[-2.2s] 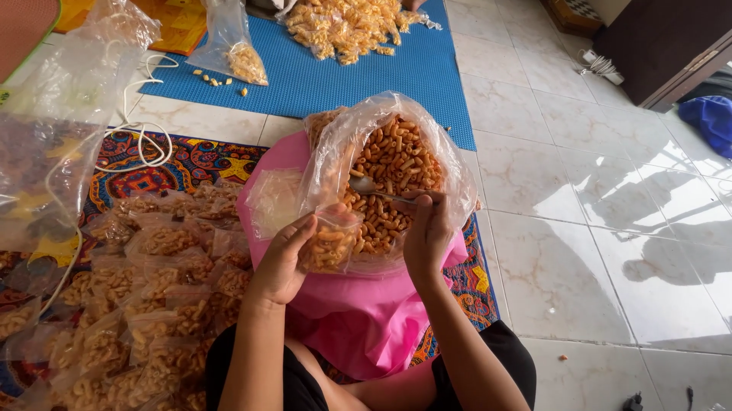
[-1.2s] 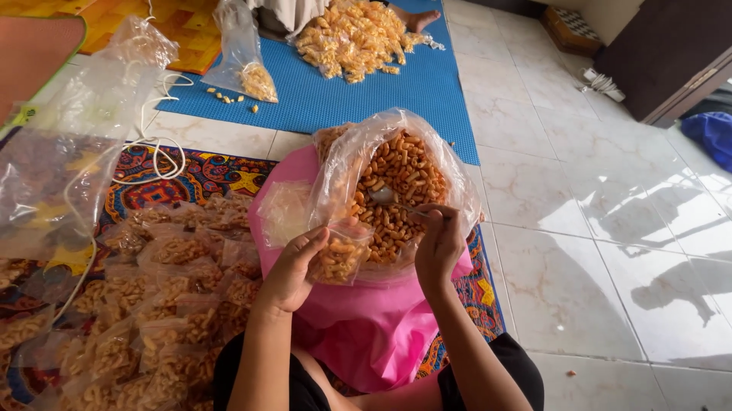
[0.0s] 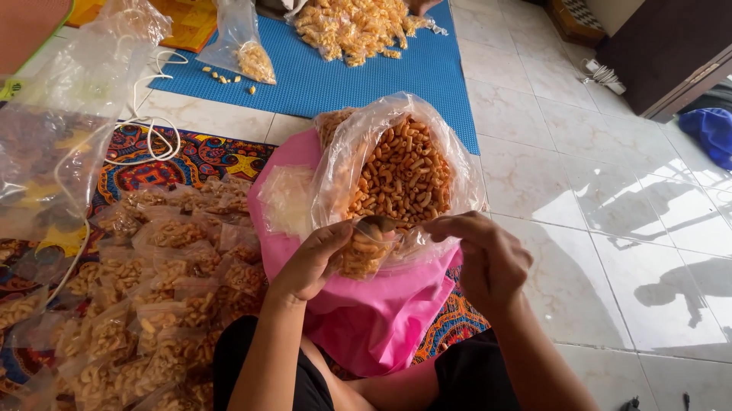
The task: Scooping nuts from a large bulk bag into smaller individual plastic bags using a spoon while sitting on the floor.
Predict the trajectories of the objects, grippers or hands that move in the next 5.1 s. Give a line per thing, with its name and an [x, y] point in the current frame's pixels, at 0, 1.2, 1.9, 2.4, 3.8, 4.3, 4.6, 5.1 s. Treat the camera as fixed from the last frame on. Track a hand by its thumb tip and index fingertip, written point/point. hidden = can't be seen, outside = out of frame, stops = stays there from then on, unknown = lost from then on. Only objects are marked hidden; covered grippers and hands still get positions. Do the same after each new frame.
metal spoon: [403, 225] hidden [431, 271] [447, 291] [470, 370] [445, 351] [456, 335] [428, 336]
small clear plastic snack bag: [364, 250] [369, 247] [374, 261] [384, 267] hidden hidden hidden hidden
small clear plastic snack bag: hidden hidden hidden hidden [278, 193] [290, 223] [379, 351] [378, 351]
left hand: [353, 226]/[373, 227] [372, 231]/[386, 223] [396, 266]/[393, 248] [394, 273]/[391, 266] [275, 187]/[254, 186] [301, 232]/[285, 214] [390, 341]/[386, 313] [404, 362]/[382, 311]
right hand: [470, 234]/[441, 226] [480, 228]/[457, 237] [395, 253]/[396, 255] [413, 274]/[412, 270] [478, 331]/[468, 311] [484, 313]/[460, 313] [419, 328]/[411, 321] [404, 343]/[402, 340]

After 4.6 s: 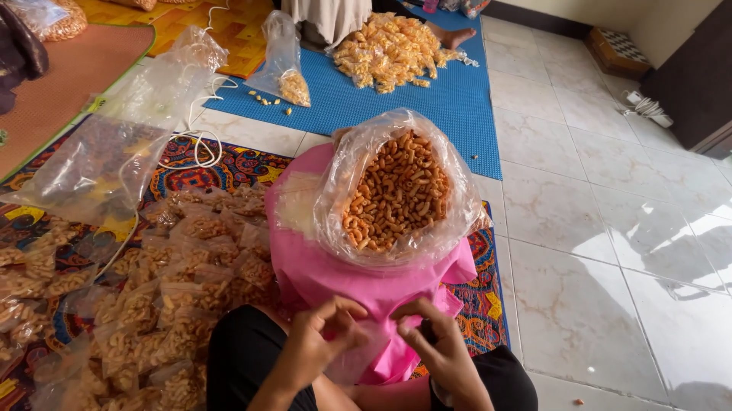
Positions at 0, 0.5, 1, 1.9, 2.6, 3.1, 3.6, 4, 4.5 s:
metal spoon: [432, 340] [413, 344] hidden hidden hidden [436, 208] [423, 227] [389, 217] [409, 228]
small clear plastic snack bag: [357, 348] [359, 351] [360, 349] [358, 357] [362, 344] [356, 310] [361, 302] stops
left hand: [368, 340]/[367, 314] [378, 360]/[362, 311] [352, 352]/[345, 366] [368, 350]/[355, 345] [368, 328]/[385, 327] [353, 297]/[374, 285] [366, 286]/[383, 284] [366, 273]/[383, 268] [364, 284]/[380, 277]
right hand: [397, 330]/[390, 323] [389, 349]/[387, 346] [374, 348]/[374, 343] [369, 366]/[371, 360] [399, 342]/[391, 327] [468, 197]/[456, 186] [474, 216]/[447, 223] [438, 224]/[418, 222] [451, 219]/[436, 223]

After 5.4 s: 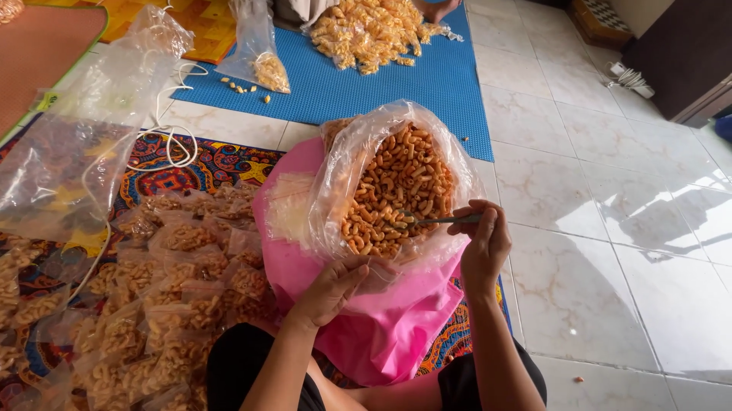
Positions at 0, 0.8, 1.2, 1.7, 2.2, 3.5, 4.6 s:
metal spoon: [437, 220] [428, 239] [407, 251] [394, 224] [419, 220] [427, 231] [416, 208]
right hand: [494, 211]/[471, 203] [489, 204]/[461, 204] [468, 233]/[436, 238] [445, 228]/[426, 233] [486, 218]/[461, 219] [504, 221]/[469, 221] [485, 209]/[463, 208]

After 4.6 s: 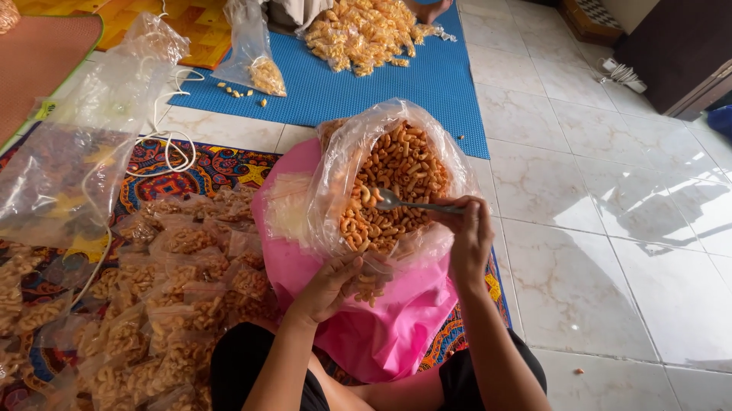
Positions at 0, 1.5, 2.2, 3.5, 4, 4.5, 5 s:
metal spoon: [412, 204] [396, 235] [390, 199] [409, 242] [401, 250] [403, 216] [388, 207]
right hand: [479, 204]/[458, 203] [458, 216]/[438, 224] [443, 186]/[429, 195] [462, 237]/[434, 235] [463, 237]/[430, 235] [452, 212]/[432, 217] [443, 213]/[426, 218]

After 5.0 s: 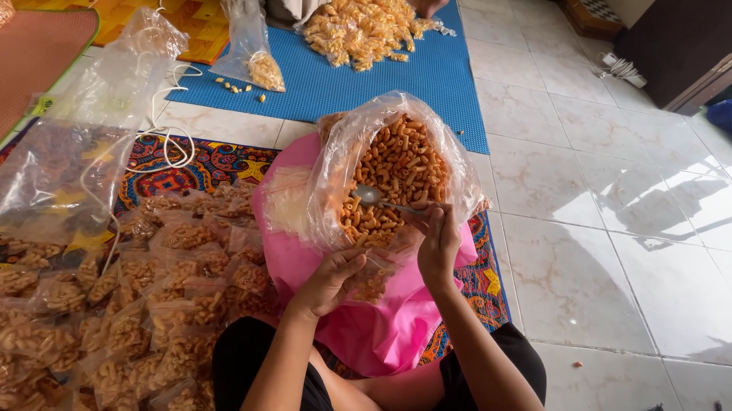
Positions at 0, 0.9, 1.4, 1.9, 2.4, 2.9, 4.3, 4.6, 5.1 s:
metal spoon: [388, 203] [440, 222] [405, 255] [438, 212] [422, 153] [429, 186] [434, 211] [437, 229] [409, 248]
right hand: [443, 210]/[426, 215] [519, 208]/[494, 213] [457, 261]/[429, 262] [488, 218]/[464, 216] [423, 184]/[416, 185] [446, 223]/[434, 224] [493, 212]/[479, 207] [509, 212]/[489, 211] [469, 256]/[446, 250]

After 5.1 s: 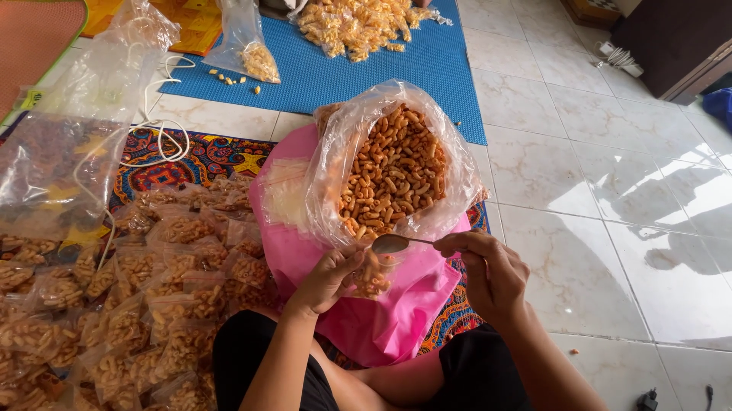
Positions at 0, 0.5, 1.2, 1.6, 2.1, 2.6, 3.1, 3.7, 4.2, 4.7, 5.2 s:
metal spoon: [411, 241] [403, 250] [440, 211] [399, 199] [425, 203] [434, 210] [437, 190] [442, 185] [423, 186] [419, 194] [422, 198]
small clear plastic snack bag: [369, 274] [373, 274] [374, 274] [372, 274] [373, 271] [370, 271] [374, 270] [369, 225] [374, 222] stops
left hand: [366, 247]/[379, 247] [365, 256]/[378, 253] [366, 257]/[384, 251] [365, 257]/[380, 239] [365, 252]/[381, 241] [359, 251]/[381, 246] [367, 255]/[384, 239] [362, 197]/[373, 208] [364, 194]/[374, 204] [367, 197]/[376, 208] [370, 198]/[373, 213]
right hand: [471, 248]/[448, 243] [459, 237]/[433, 236] [517, 196]/[489, 195] [440, 206]/[420, 207] [486, 199]/[466, 201] [504, 195]/[479, 196] [495, 195]/[476, 198] [515, 180]/[495, 184] [489, 166]/[464, 170] [489, 184]/[463, 186] [499, 180]/[471, 185]

